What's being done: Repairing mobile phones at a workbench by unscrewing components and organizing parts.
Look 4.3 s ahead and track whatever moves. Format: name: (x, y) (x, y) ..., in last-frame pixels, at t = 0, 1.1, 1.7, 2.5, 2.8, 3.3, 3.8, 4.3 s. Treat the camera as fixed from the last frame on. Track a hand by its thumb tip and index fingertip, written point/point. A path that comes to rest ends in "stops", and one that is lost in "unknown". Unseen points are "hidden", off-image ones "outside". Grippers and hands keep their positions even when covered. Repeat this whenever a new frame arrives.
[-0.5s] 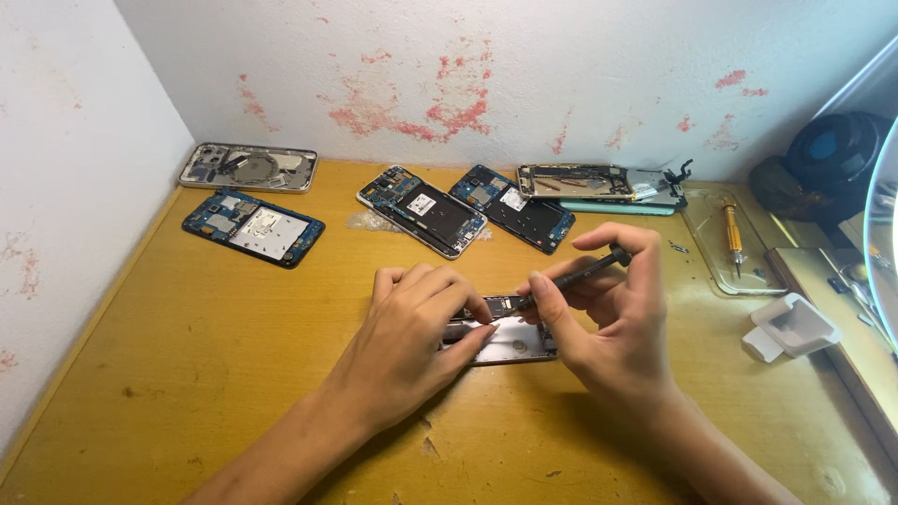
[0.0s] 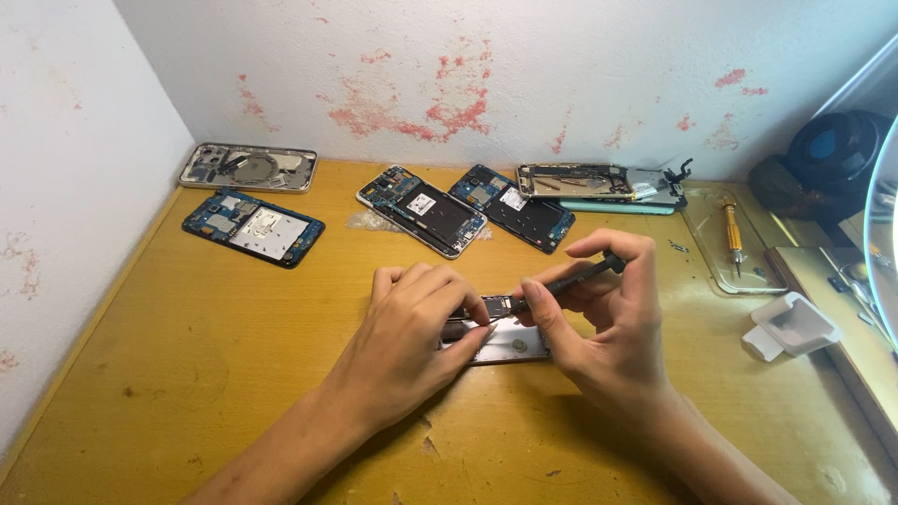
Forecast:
black precision screwdriver: (561, 285) (565, 284) (599, 273) (597, 281) (596, 281) (590, 286) (592, 287) (624, 247)
left hand: (486, 338)/(474, 321) (490, 342)/(477, 314) (495, 348)/(486, 307) stops
right hand: (531, 292)/(576, 251) (535, 292)/(581, 249) (576, 267)/(609, 232) (574, 272)/(602, 240) (573, 274)/(600, 240) (582, 260)/(565, 232) (580, 266)/(560, 236) (598, 255)/(629, 189)

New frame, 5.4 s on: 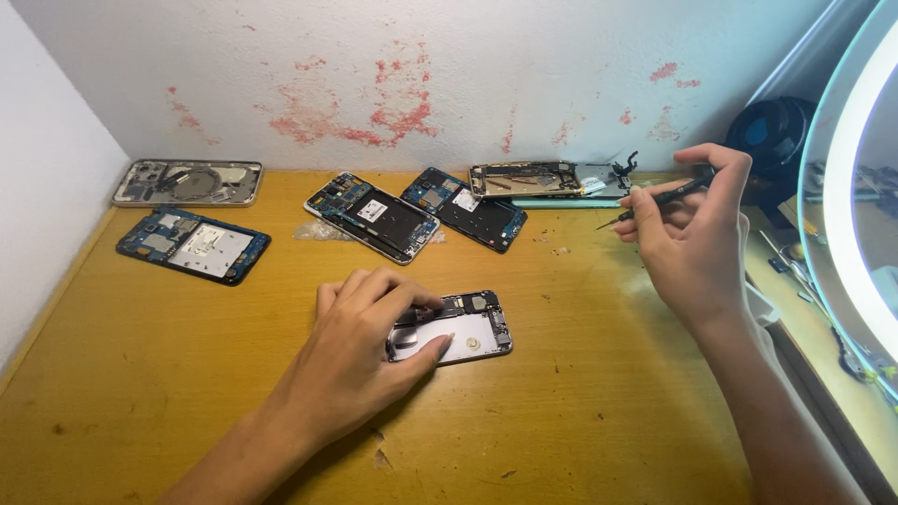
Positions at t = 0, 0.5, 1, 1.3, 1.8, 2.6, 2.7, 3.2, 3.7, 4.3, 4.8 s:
black precision screwdriver: (659, 199) (538, 267) (499, 299) (501, 303) (511, 291) (514, 293) (514, 293) (512, 295) (544, 290) (540, 302) (524, 309)
left hand: (445, 347)/(435, 312) (454, 347)/(442, 313) (408, 336)/(429, 312) (413, 334)/(429, 318) (445, 367)/(441, 330) (441, 356)/(438, 342) (441, 357)/(438, 342) (443, 355)/(434, 341) (458, 370)/(442, 328) (458, 372)/(443, 322) (457, 370)/(442, 319)
right hand: (637, 193)/(678, 161) (520, 259)/(555, 219) (482, 298)/(510, 254) (482, 303)/(506, 258) (495, 284)/(527, 242) (497, 286)/(530, 247) (496, 286)/(528, 249) (491, 292)/(525, 255) (514, 270)/(541, 238) (508, 274)/(531, 258) (507, 286)/(479, 250)

